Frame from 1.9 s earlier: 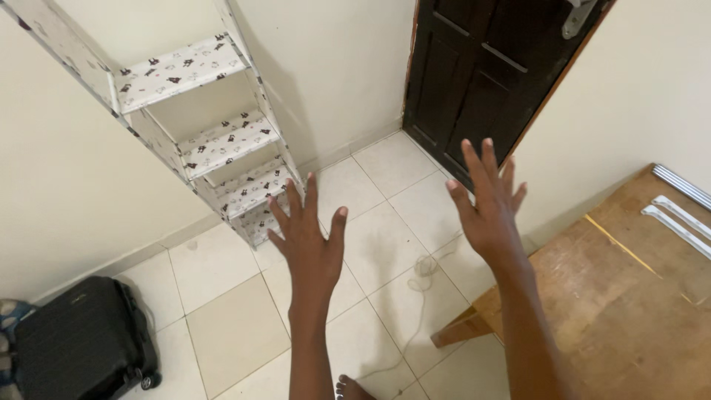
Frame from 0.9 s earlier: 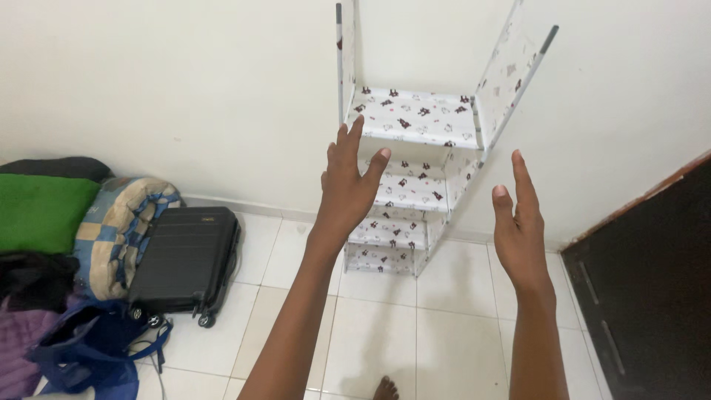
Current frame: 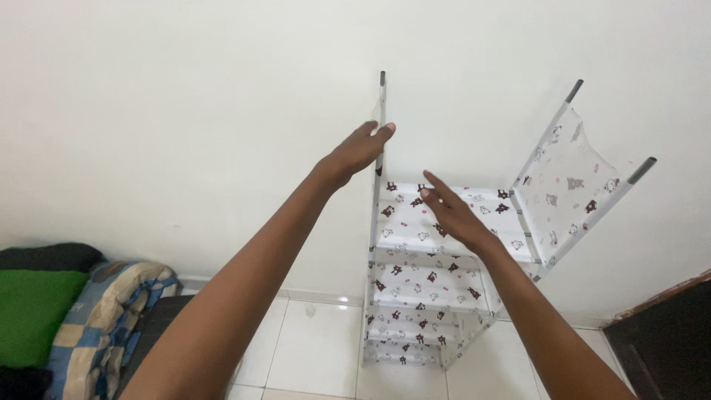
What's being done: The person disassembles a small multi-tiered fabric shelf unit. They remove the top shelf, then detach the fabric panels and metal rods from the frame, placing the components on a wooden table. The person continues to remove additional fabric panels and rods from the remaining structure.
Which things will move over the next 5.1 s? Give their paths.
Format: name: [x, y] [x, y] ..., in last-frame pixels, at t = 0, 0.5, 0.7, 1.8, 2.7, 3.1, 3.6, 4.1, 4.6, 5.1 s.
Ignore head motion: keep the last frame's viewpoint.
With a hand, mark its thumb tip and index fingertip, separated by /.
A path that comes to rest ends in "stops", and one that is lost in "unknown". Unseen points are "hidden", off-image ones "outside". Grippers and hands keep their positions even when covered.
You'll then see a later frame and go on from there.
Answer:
white bear-print fabric panel: [379, 156] [370, 154] [370, 141] [384, 52] [378, 75] [376, 57] [340, 13] [287, 122] [290, 140] [292, 134]
gray metal rod: [382, 111] [382, 111] [382, 111] [371, 86] [389, 152] [412, 162] [397, 189] [399, 146] [404, 140] [393, 137]
left hand: [395, 124]/[375, 124] [370, 142]/[368, 145] [365, 138]/[369, 152] outside/[395, 4] outside/[364, 30] outside/[354, 0] outside [257, 85]/[264, 112] [291, 114]/[290, 139] [296, 114]/[296, 137]
right hand: [425, 192]/[427, 174] [395, 241]/[402, 213] [392, 235]/[398, 208] [422, 149]/[422, 144] [411, 201]/[415, 196] [424, 222]/[428, 223] [428, 229]/[433, 228] [388, 198]/[394, 210] [378, 178]/[383, 183] [373, 179]/[379, 185]

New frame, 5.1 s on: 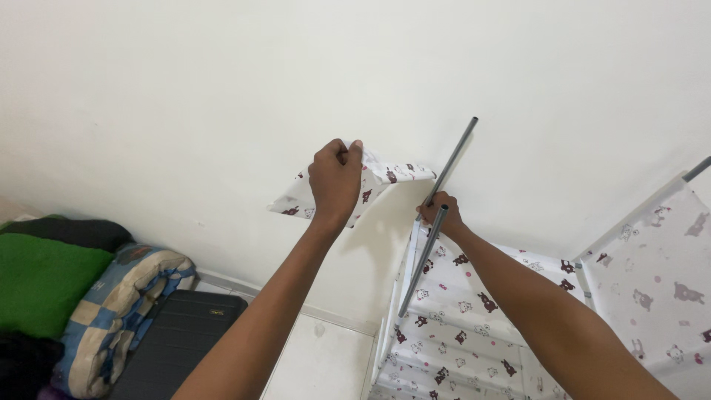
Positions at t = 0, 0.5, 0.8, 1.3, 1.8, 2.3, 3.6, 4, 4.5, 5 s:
white bear-print fabric panel: [364, 183] [378, 155] [424, 155] [603, 235] outside hidden hidden hidden hidden hidden
gray metal rod: [449, 167] [425, 169] stops
left hand: [356, 143]/[352, 169] [365, 120]/[357, 151] [472, 119]/[464, 142] outside/[679, 244] outside unknown
right hand: [419, 209]/[424, 215] [435, 206]/[443, 200] [496, 213]/[532, 167] [668, 313]/outside outside unknown

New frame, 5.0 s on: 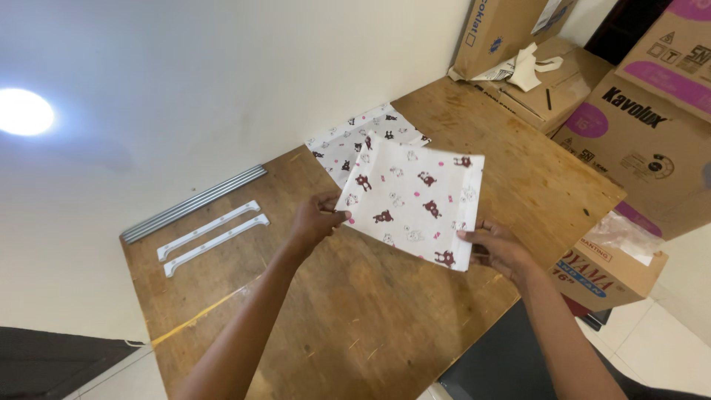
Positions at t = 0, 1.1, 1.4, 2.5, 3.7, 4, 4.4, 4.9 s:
white bear-print fabric panel: [411, 202] [436, 211] [438, 211] [414, 238] hidden hidden hidden hidden
left hand: [350, 216]/[347, 198] [420, 257]/[423, 229] [428, 246]/[424, 220] [96, 374]/[61, 359] unknown
right hand: [460, 233]/[464, 230] [461, 242]/[463, 233] [460, 248]/[460, 235] [247, 234]/[237, 225] unknown

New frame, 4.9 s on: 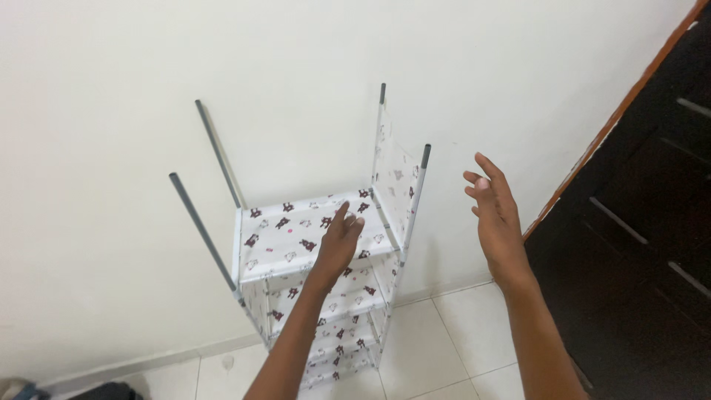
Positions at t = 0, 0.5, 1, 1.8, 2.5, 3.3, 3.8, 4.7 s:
white bear-print fabric panel: [397, 178] [387, 170] [389, 166] [390, 106] [395, 45] outside [355, 37] [364, 28]
left hand: [360, 222]/[346, 205] [334, 246]/[333, 224] [333, 249]/[331, 228] [421, 156]/[398, 119] [413, 87]/[408, 86] [378, 14]/[374, 16] [329, 48]/[325, 44] [311, 18]/[304, 20]
right hand: [480, 176]/[476, 159] [386, 132]/[393, 146] [388, 129]/[397, 138] [397, 70]/[407, 88] [406, 9]/[407, 33] [397, 38]/[392, 33] [355, 100]/[355, 92] [426, 64]/[422, 71]

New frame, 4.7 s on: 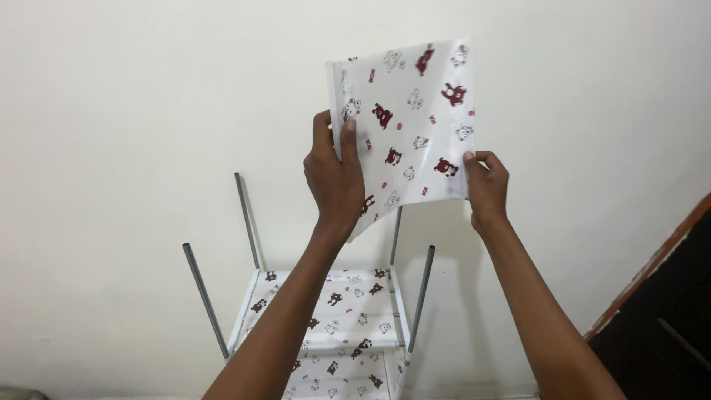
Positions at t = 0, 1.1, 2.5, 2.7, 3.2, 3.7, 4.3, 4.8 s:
white bear-print fabric panel: [402, 128] outside hidden hidden hidden hidden hidden hidden
left hand: [351, 124]/[345, 124] outside/[649, 357] unknown
right hand: [467, 155]/[463, 161] outside unknown

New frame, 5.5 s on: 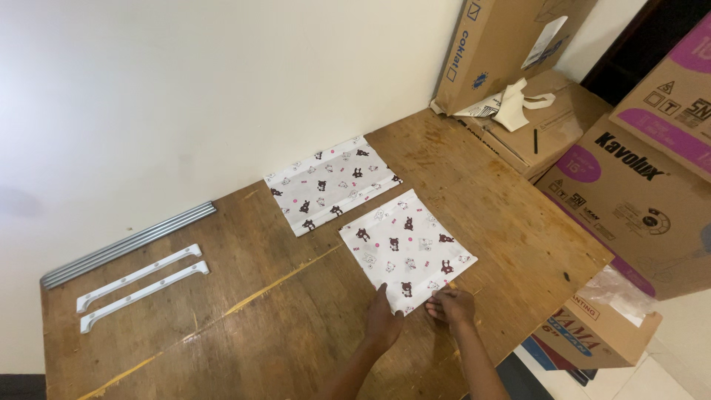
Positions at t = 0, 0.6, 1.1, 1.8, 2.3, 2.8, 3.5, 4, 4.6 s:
left hand: [399, 312]/[382, 284] [355, 193]/[343, 173] [116, 282]/[134, 255] outside unknown
right hand: [436, 291]/[434, 294] [459, 190]/[460, 171] [282, 211]/[284, 185] outside unknown

